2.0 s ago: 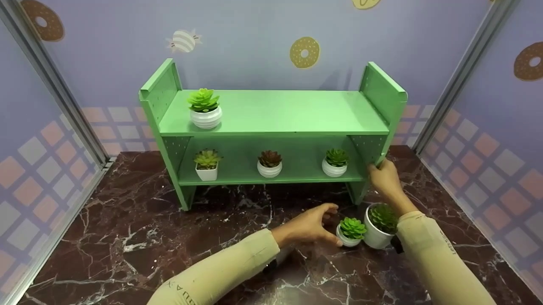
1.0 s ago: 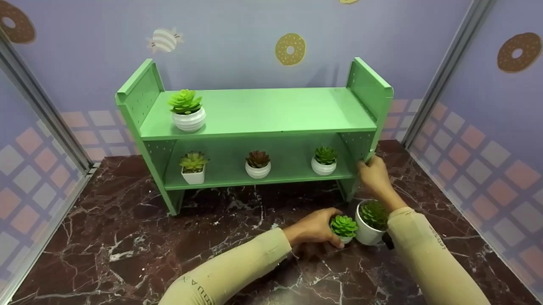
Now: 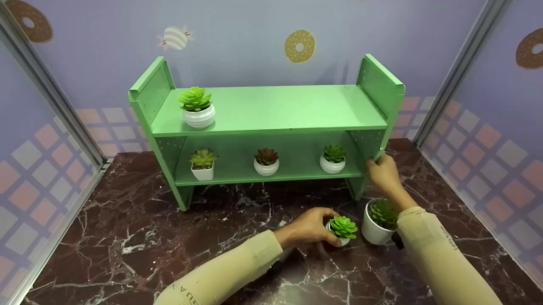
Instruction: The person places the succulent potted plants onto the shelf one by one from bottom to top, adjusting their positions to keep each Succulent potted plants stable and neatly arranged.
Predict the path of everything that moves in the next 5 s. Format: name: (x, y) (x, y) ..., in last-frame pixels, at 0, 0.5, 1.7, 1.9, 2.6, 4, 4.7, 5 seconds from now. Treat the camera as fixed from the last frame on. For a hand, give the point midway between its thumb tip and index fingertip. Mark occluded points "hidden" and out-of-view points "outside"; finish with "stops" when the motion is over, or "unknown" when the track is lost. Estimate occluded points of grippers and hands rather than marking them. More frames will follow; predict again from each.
small green succulent in ribbed white pot: (341, 230) (330, 224) (295, 188) (292, 176) (280, 147) (269, 113) (272, 108) (272, 107)
left hand: (337, 230) (326, 221) (292, 184) (290, 173) (278, 145) (271, 110) (272, 104) (269, 103)

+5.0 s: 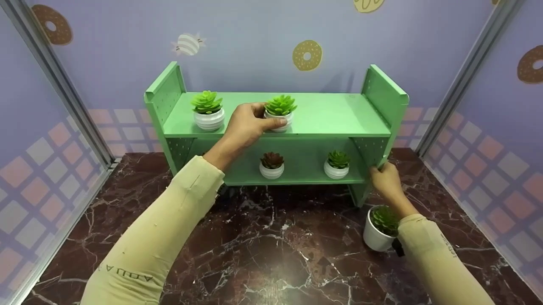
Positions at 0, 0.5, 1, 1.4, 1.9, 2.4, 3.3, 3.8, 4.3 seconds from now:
succulent in large tapered white pot: (380, 229) (380, 229) (380, 229) (380, 229) (380, 229) (380, 229) (383, 228) (375, 231) (354, 234)
left hand: (277, 108) (270, 107) (267, 119) (289, 158) (335, 205) (346, 215) (377, 221) (367, 225) (344, 228)

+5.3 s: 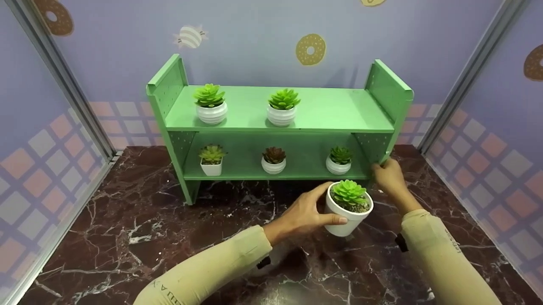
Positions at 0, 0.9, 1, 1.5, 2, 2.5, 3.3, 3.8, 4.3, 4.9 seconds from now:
succulent in large tapered white pot: (348, 208) (353, 178) (356, 175) (365, 157) (361, 136) (359, 126) (357, 108) (356, 104) (356, 99) (358, 98)
left hand: (340, 198) (345, 166) (347, 163) (356, 144) (352, 124) (350, 113) (350, 96) (349, 91) (348, 88) (350, 86)

